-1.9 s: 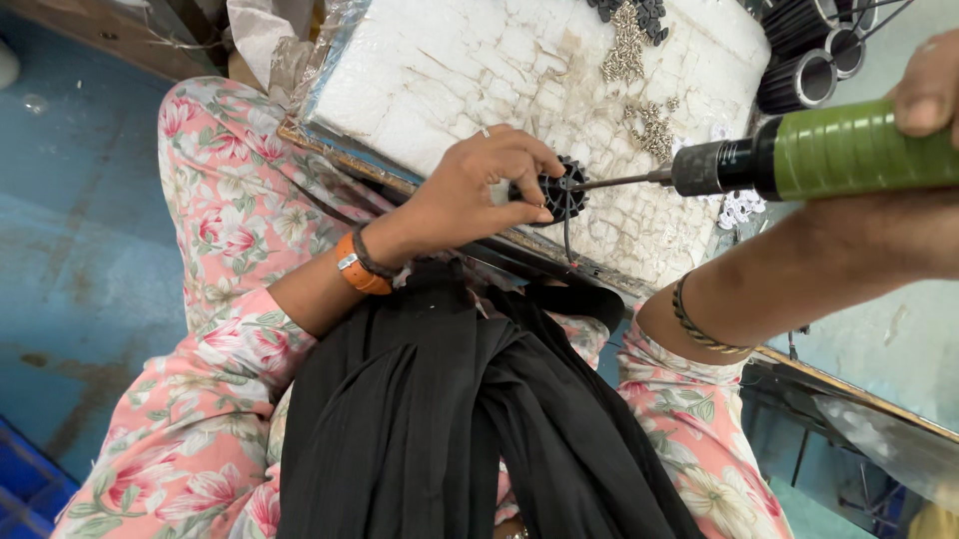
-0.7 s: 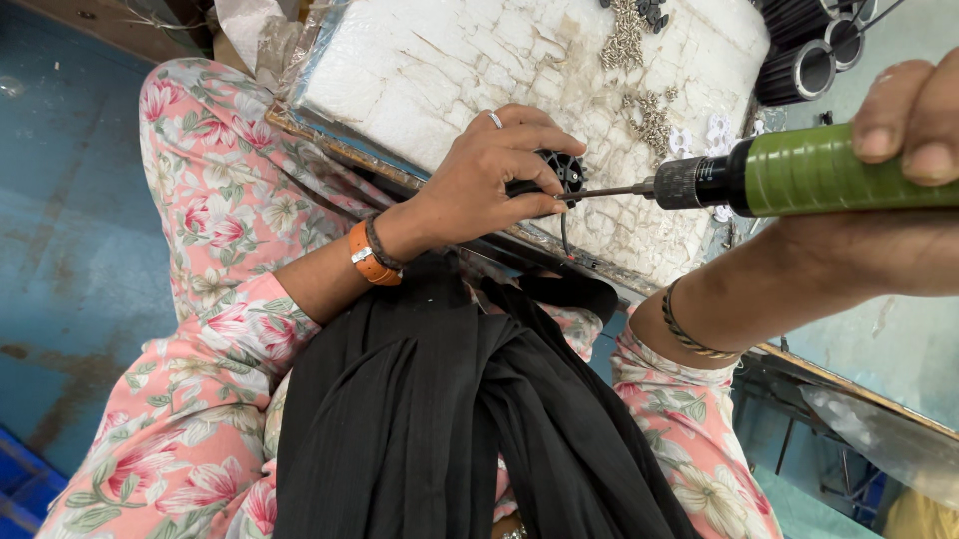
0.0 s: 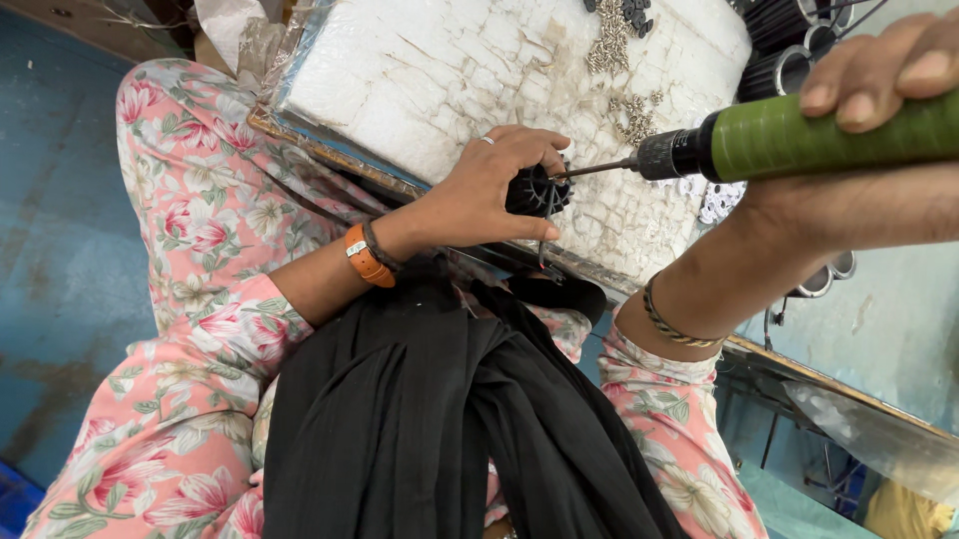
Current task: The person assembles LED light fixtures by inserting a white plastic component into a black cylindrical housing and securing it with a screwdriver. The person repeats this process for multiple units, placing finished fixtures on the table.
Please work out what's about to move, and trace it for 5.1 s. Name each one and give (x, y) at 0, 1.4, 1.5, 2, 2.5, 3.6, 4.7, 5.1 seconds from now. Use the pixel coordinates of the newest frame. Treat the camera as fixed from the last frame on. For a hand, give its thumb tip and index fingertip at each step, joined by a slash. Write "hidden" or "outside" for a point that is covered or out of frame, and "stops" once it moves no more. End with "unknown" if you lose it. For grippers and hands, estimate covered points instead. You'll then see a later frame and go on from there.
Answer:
green electric screwdriver: (779, 139) (741, 176) (743, 176) (776, 155) (767, 151) (811, 101) hidden hidden
black cylindrical lamp housing: (536, 189) (540, 183) (541, 183) (546, 178) (548, 177) (577, 201) (824, 169) (903, 187)
left hand: (551, 237)/(555, 173) (546, 227)/(546, 180) (546, 225)/(548, 177) (542, 219)/(556, 157) (543, 219)/(561, 150) (536, 238)/(564, 160) (541, 146)/(553, 70) outside
right hand: outside/(915, 93) (933, 172)/(859, 155) (929, 176)/(859, 153) outside/(916, 125) outside/(901, 115) outside/(952, 51) (769, 176)/(795, 129) (424, 145)/(421, 96)

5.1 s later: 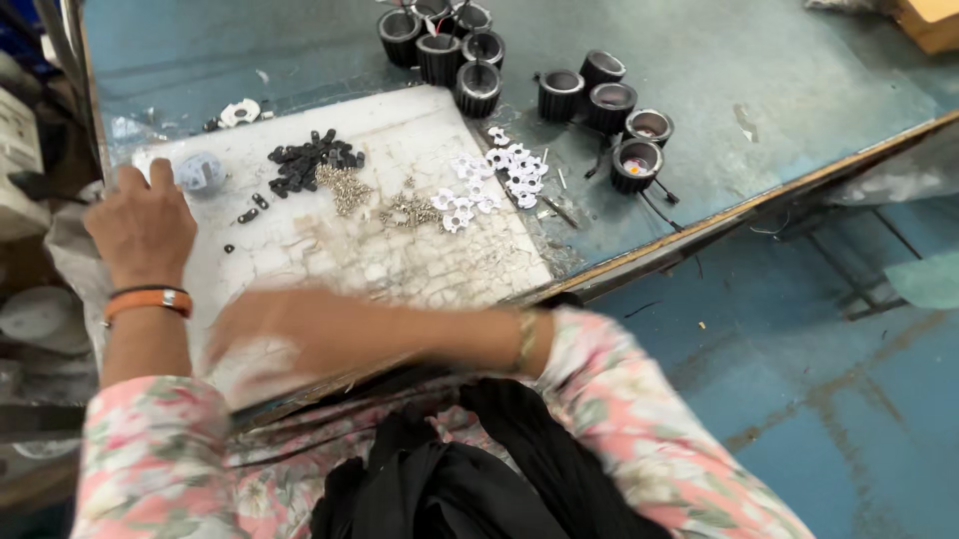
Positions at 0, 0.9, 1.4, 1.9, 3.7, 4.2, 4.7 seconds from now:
black cylindrical lamp housing: (478, 88) (478, 88) (478, 88) (478, 88) (478, 88) (527, 73) (415, 180)
left hand: (176, 195)/(169, 179) (223, 161)/(199, 114) (196, 160)/(160, 120) (194, 160)/(153, 123) (189, 161)/(174, 172) unknown
right hand: (268, 377)/(246, 352) outside outside outside/(206, 527) (379, 323)/(372, 308) (528, 51)/(539, 42) (441, 209)/(442, 194)

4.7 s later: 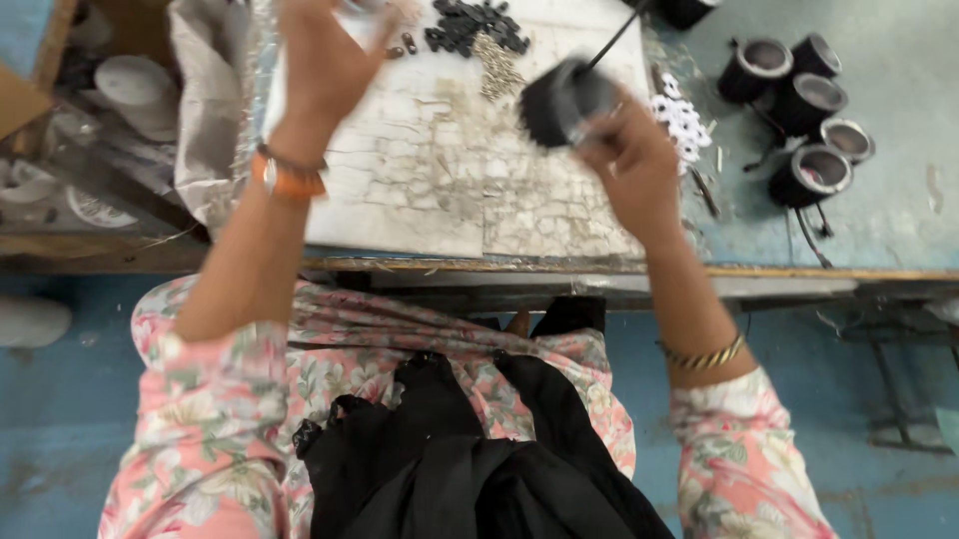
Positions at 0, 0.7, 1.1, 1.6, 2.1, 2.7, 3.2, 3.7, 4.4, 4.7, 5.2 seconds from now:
black cylindrical lamp housing: (566, 103) (493, 214) (577, 199) (619, 183) (607, 181) (517, 190) (456, 205) (447, 216) (458, 186) (457, 187) (450, 209)
white plastic LED holder: hidden hidden hidden hidden hidden hidden hidden hidden (600, 119) (605, 123) (510, 174)
right hand: (585, 141)/(594, 126) (457, 228)/(443, 206) (472, 241)/(471, 225) (493, 282)/(491, 257) (472, 233)/(497, 225) (499, 202)/(509, 170) (506, 208)/(531, 161) (511, 218)/(525, 170) (600, 124)/(600, 102) (610, 129)/(606, 112) (531, 169)/(534, 171)

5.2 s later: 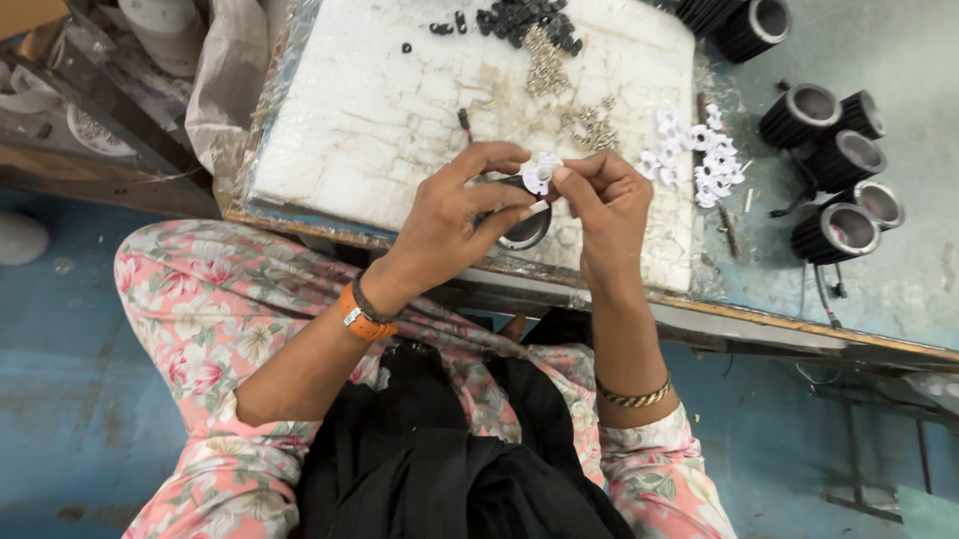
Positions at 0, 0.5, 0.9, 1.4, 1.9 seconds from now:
white plastic LED holder: (539, 172) (540, 188) (541, 200) (540, 197) (546, 202)
right hand: (563, 171)/(565, 173) (551, 196)/(559, 190) (555, 197)/(561, 193) (555, 194)/(558, 189) (543, 218)/(549, 190)

